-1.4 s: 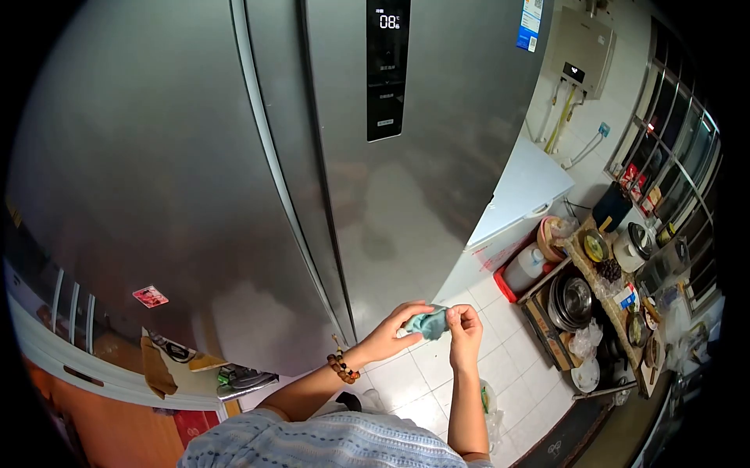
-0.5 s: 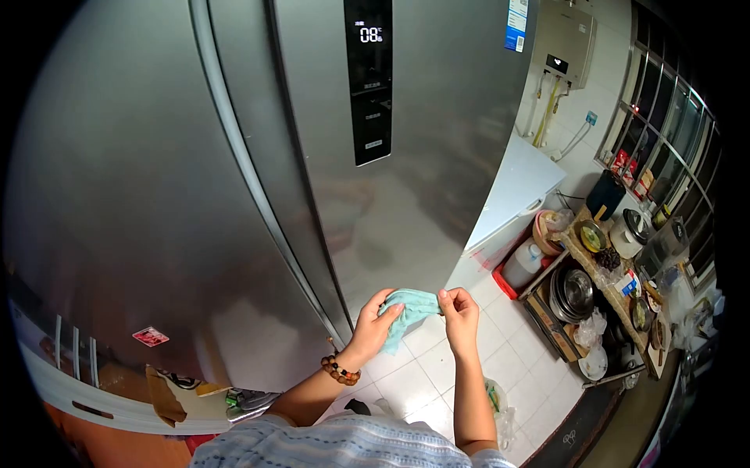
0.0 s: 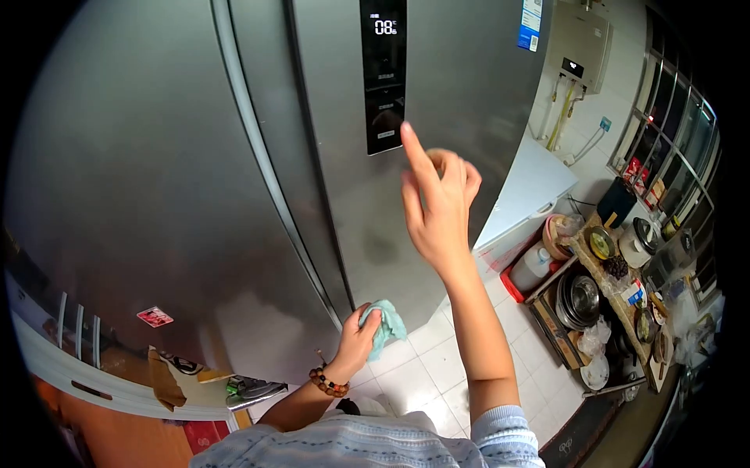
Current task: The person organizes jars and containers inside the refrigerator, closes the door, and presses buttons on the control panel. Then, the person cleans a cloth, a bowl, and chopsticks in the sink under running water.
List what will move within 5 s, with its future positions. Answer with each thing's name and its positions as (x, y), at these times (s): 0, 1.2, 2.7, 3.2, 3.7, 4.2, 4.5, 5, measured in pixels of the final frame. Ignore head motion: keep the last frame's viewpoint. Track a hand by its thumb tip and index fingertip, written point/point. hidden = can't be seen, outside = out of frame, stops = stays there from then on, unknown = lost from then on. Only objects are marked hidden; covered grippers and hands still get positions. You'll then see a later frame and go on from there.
light teal cloth: (384, 324) (379, 309) (396, 318) (530, 388) outside hidden hidden hidden
left hand: (375, 309)/(382, 312) (365, 291)/(375, 293) (389, 298)/(398, 302) (533, 362)/(538, 369) outside unknown
right hand: (411, 177)/(405, 135) (393, 157)/(394, 115) (463, 280)/(469, 268) (501, 415)/(493, 395) outside (617, 464)/(616, 457) (648, 439)/(647, 433) unknown

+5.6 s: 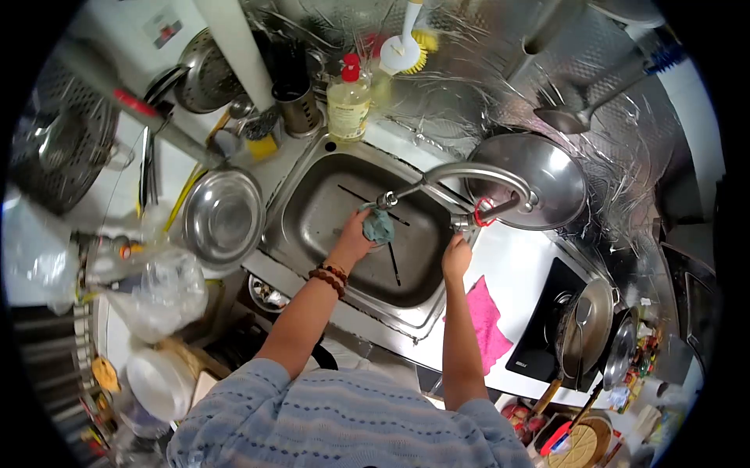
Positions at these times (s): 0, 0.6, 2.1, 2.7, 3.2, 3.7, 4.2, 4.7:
light teal cloth: (377, 227) (373, 216) (377, 215) (376, 216) (345, 200) (340, 178) (343, 132) (371, 99)
left hand: (365, 206)/(371, 202) (364, 195)/(372, 197) (376, 201)/(372, 210) (372, 201)/(366, 210) (327, 176)/(332, 183) (335, 189)/(340, 182) (327, 103)/(339, 105) (334, 67)/(358, 46)
right hand: (458, 226)/(454, 240) (464, 230)/(449, 246) (379, 201)/(371, 204) (373, 204)/(373, 206) (383, 208)/(382, 205) (335, 166)/(335, 165) (382, 117)/(357, 116) (395, 87)/(378, 75)

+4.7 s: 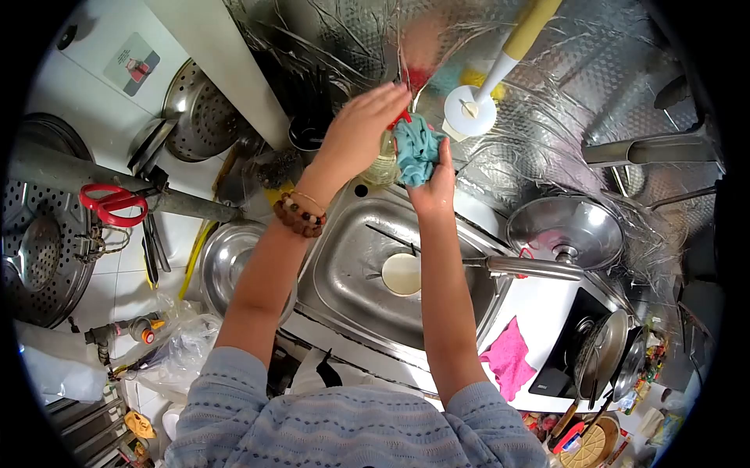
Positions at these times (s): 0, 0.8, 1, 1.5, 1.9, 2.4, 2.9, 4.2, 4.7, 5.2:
light teal cloth: (417, 150) (407, 207) (398, 231) (384, 264) (389, 253) (387, 262) (393, 257) (386, 257) (386, 252) hidden
left hand: (377, 117)/(409, 90) (392, 176)/(389, 166) (400, 228)/(386, 230) (382, 225)/(379, 237) (396, 259)/(389, 271) (380, 233)/(379, 243) (405, 274)/(398, 269) (399, 244)/(389, 243) (386, 222)/(381, 235) (403, 243)/(391, 256)
right hand: (446, 137)/(424, 119) (436, 190)/(411, 176) (407, 217)/(393, 216) (393, 242)/(387, 251) (387, 238)/(377, 243) (392, 239)/(382, 243) (393, 234)/(387, 243) (391, 238)/(380, 240) (386, 227)/(375, 237) (390, 232)/(380, 237)

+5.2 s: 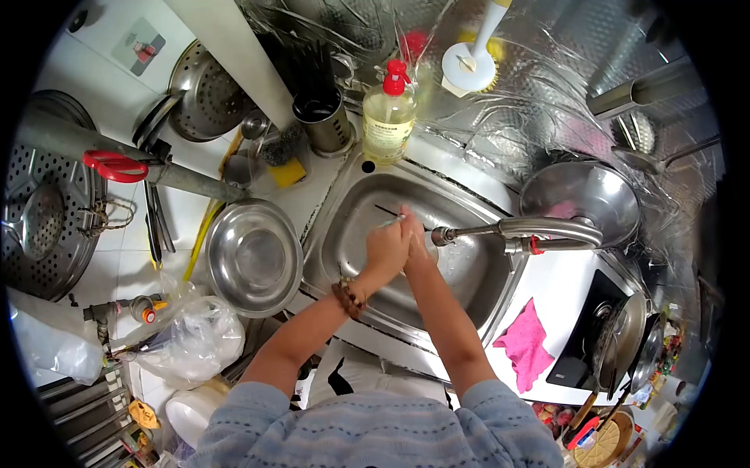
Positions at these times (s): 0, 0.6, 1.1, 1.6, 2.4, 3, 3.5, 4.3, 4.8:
light teal cloth: hidden hidden (406, 236) (435, 258) (424, 232) (416, 242) (426, 254) (423, 244) (423, 251)
left hand: (411, 213)/(399, 230) (415, 226)/(411, 208) (405, 214)/(407, 204) (431, 242)/(430, 237) (432, 221)/(429, 216) (436, 223)/(427, 224) (435, 249)/(423, 250) (431, 228)/(426, 215) (437, 237)/(429, 239)
right hand: (399, 208)/(388, 213) (416, 217)/(401, 205) (403, 233)/(394, 224) (426, 238)/(417, 234) (434, 247)/(434, 239) (428, 235)/(416, 235) (446, 237)/(431, 234) (445, 240)/(432, 228) (439, 234)/(426, 230)

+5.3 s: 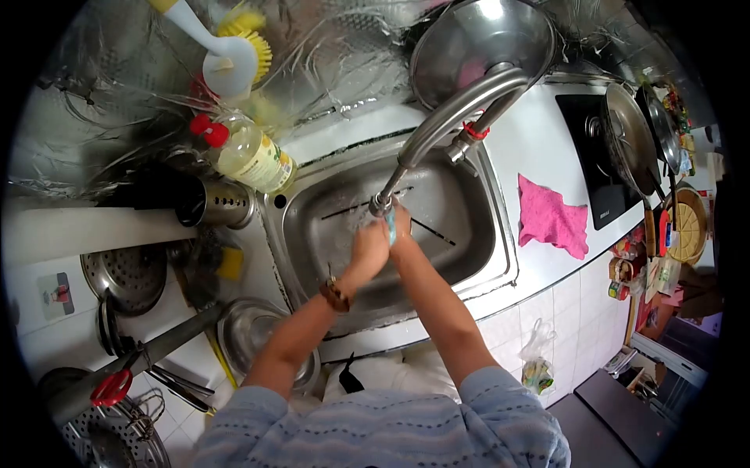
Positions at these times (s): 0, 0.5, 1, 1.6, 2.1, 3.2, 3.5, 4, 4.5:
light teal cloth: (390, 226) (372, 220) (363, 212) (375, 226) (374, 219) (385, 230) (369, 218) (372, 230) (378, 228)
left hand: (381, 213)/(373, 221) (363, 206)/(369, 202) (372, 196)/(364, 193) (367, 188)/(364, 200) (364, 201)/(366, 197) (364, 207)/(380, 206) (340, 197)/(338, 197) (364, 182)/(360, 190) (381, 206)/(375, 213)
right hand: (385, 206)/(374, 205) (391, 202)/(385, 210) (377, 198)/(378, 202) (383, 199)/(370, 204) (392, 206)/(388, 202) (395, 202)/(387, 197) (397, 204)/(398, 206) (385, 198)/(370, 212) (374, 207)/(363, 205)

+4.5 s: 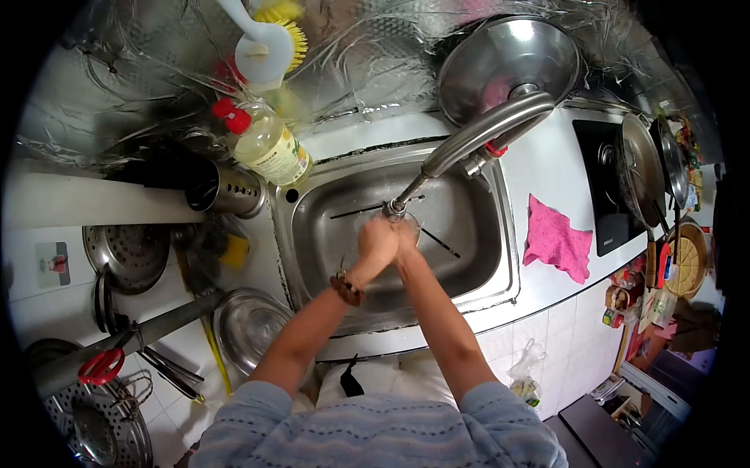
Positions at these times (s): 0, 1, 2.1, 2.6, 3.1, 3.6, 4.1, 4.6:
light teal cloth: (387, 234) (399, 231) hidden (380, 223) (400, 250) (387, 246) (374, 242) (315, 209)
left hand: (393, 212)/(387, 219) (383, 220)/(380, 212) (392, 204)/(386, 205) (371, 201)/(369, 197) (389, 220)/(386, 223) (387, 225)/(386, 220) (354, 201)/(365, 215) (297, 204)/(300, 191)
right hand: (385, 212)/(375, 209) (428, 203)/(411, 201) (398, 208)/(384, 209) (382, 204)/(376, 211) (389, 206)/(381, 210) (397, 212)/(375, 213) (376, 215)/(361, 219) (325, 185)/(323, 182)

